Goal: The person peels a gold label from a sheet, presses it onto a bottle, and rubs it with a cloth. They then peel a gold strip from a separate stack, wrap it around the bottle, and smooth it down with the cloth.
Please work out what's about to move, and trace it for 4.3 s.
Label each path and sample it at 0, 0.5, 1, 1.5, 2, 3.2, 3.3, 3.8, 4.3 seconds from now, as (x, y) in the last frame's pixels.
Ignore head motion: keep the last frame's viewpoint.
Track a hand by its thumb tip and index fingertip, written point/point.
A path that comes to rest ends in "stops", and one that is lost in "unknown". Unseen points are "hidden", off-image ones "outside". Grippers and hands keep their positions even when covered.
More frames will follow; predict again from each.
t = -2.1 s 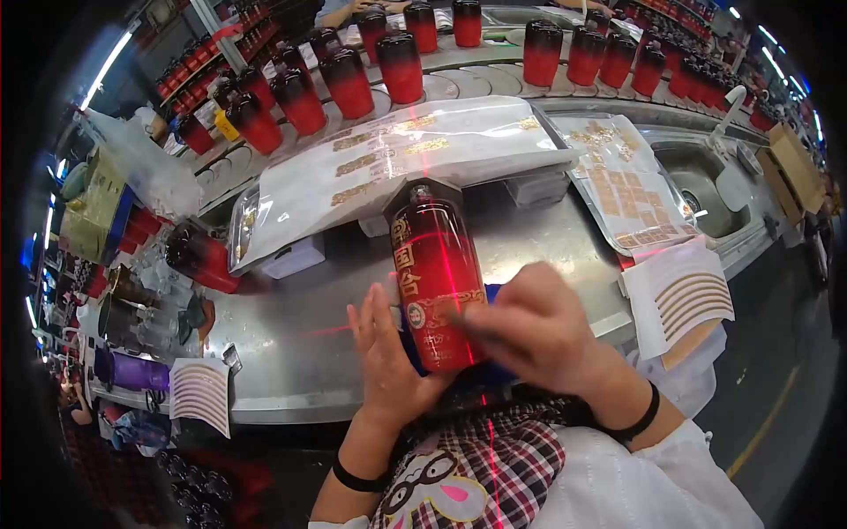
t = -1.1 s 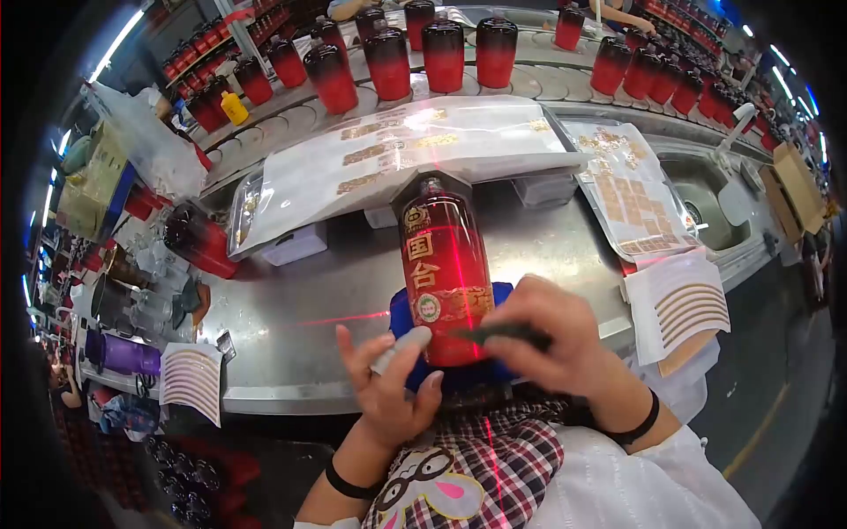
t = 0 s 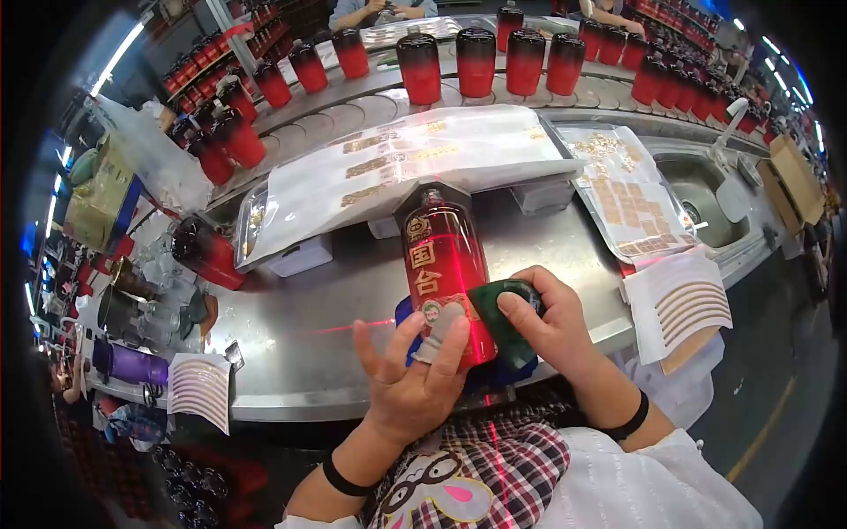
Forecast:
dark green scraper: (504, 315) (501, 318) (468, 309) (458, 340) (516, 311) (453, 324) (469, 369) (507, 313) (516, 320)
left hand: (457, 362)/(459, 322) (457, 369)/(472, 349) (456, 362)/(399, 307) (465, 361)/(387, 292) (484, 378)/(442, 317) (463, 360)/(389, 297) (462, 363)/(389, 300) (480, 364)/(420, 302) (471, 365)/(401, 295)
right hand: (500, 301)/(506, 291) (498, 302)/(502, 291) (492, 343)/(485, 323) (484, 362)/(470, 339) (505, 309)/(508, 293) (474, 350)/(466, 331) (469, 364)/(465, 346) (500, 297)/(504, 291) (516, 300)/(513, 297)

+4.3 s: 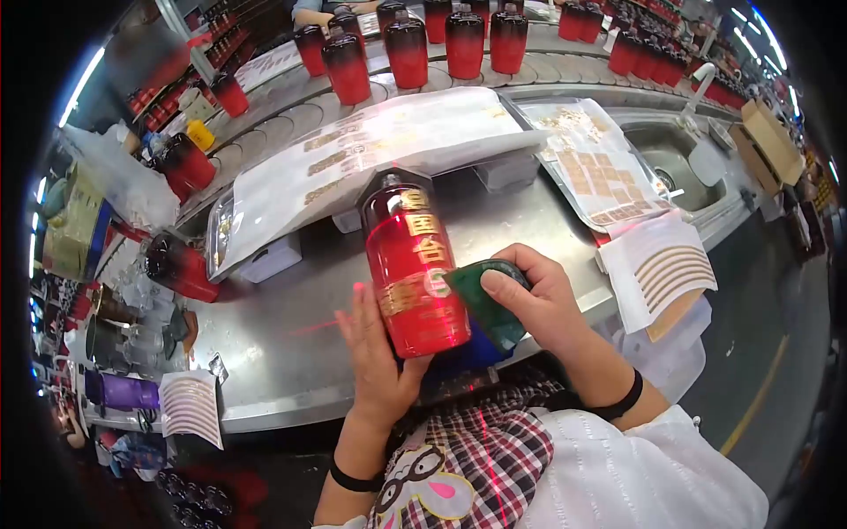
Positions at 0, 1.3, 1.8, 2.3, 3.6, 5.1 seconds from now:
red and black bottle with gold lettering: (413, 267) (446, 269) (439, 271) (448, 272) (408, 270) (410, 269)
thin curved gold strip: (664, 253) (644, 254) (651, 227) (646, 204) (422, 350) (432, 348)
left hand: (448, 350)/(368, 286) (471, 347)/(387, 279) (454, 352)/(374, 282) (466, 345)/(406, 274) (392, 346)/(385, 332) (412, 342)/(384, 316)
right hand: (484, 278)/(481, 275) (647, 242)/(651, 215) (651, 231)/(652, 222) (657, 211)/(663, 209) (457, 348)/(468, 340) (456, 345)/(473, 335)

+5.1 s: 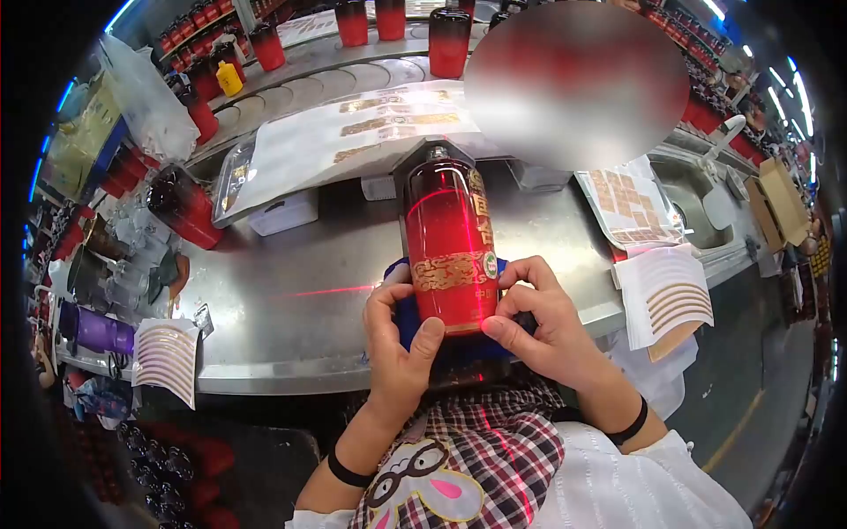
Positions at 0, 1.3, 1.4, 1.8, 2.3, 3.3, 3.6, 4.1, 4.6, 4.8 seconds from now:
thin curved gold strip: (463, 328) (457, 328) (458, 328) (477, 328) (497, 324) (505, 322) (501, 322) (505, 319) (507, 319) (498, 321)
left hand: (439, 320)/(408, 289) (415, 328)/(400, 304) (423, 346)/(408, 330) (437, 359)/(443, 359) (451, 360)/(462, 363) (460, 352)/(475, 355) (454, 352)/(469, 355) (461, 348)/(478, 352) (467, 345)/(485, 351) (461, 353)/(480, 355)
right hand: (486, 330)/(502, 322) (483, 330)/(502, 324) (483, 330)/(502, 324) (508, 331)/(514, 325) (525, 331)/(528, 324) (534, 326)/(540, 322) (535, 325)/(536, 317) (534, 317)/(532, 320) (531, 326)/(531, 319) (528, 325)/(529, 319)

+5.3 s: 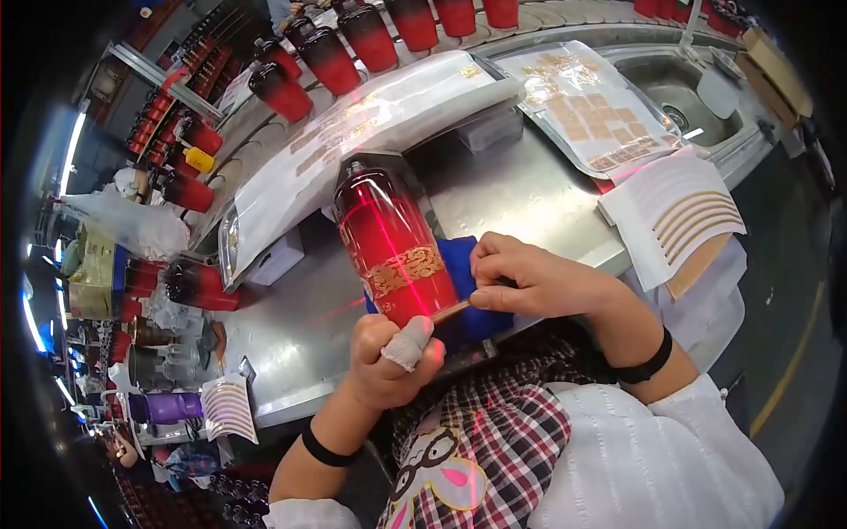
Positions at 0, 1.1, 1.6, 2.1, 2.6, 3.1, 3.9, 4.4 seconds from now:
thin curved gold strip: (451, 311) (456, 307) (446, 312) (436, 317) (425, 323) (439, 317) (431, 321) (427, 323)
left hand: (432, 343)/(439, 343) (436, 339)/(448, 344) (437, 337)/(451, 343) (443, 337)/(459, 332) (418, 328)/(369, 290) (429, 313)/(361, 268) (442, 338)/(455, 329) (412, 331)/(399, 295)

